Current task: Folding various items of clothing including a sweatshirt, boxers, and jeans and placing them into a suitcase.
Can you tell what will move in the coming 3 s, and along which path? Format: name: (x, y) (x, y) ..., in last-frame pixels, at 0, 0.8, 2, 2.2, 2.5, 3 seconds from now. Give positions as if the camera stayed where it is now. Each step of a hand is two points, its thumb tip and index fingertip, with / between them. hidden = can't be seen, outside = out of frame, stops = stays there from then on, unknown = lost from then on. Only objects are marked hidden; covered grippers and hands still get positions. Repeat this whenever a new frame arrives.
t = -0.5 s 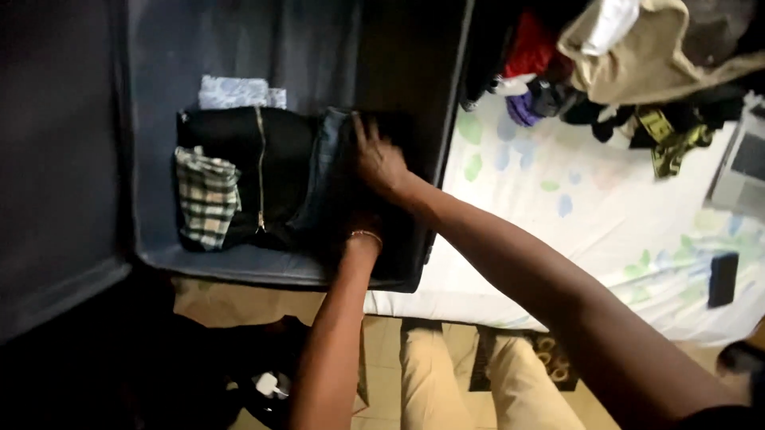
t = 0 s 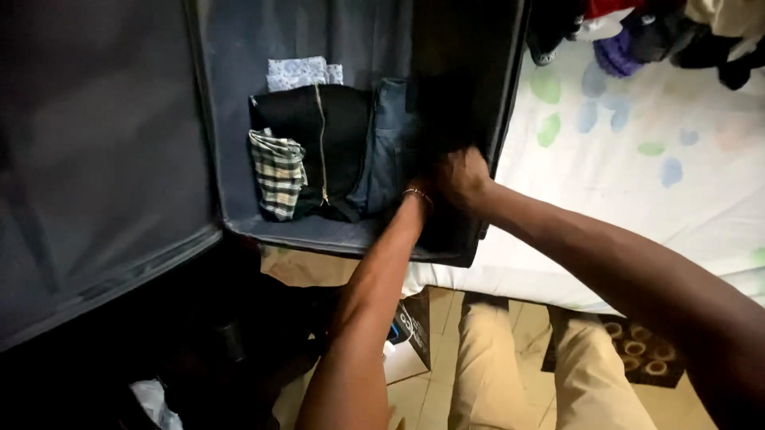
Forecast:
folded dark blue jeans: (409, 150) (418, 152) (453, 179) stops
left hand: (438, 172)/(434, 161) (448, 196)/(444, 176) (424, 208)/(420, 196) (492, 237)/(492, 234) (551, 252)/(549, 253) (605, 280)/(593, 279)
right hand: (444, 179)/(450, 174) (443, 194)/(446, 174) (439, 210)/(436, 199) (535, 196)/(521, 190) (602, 237)/(594, 232) outside

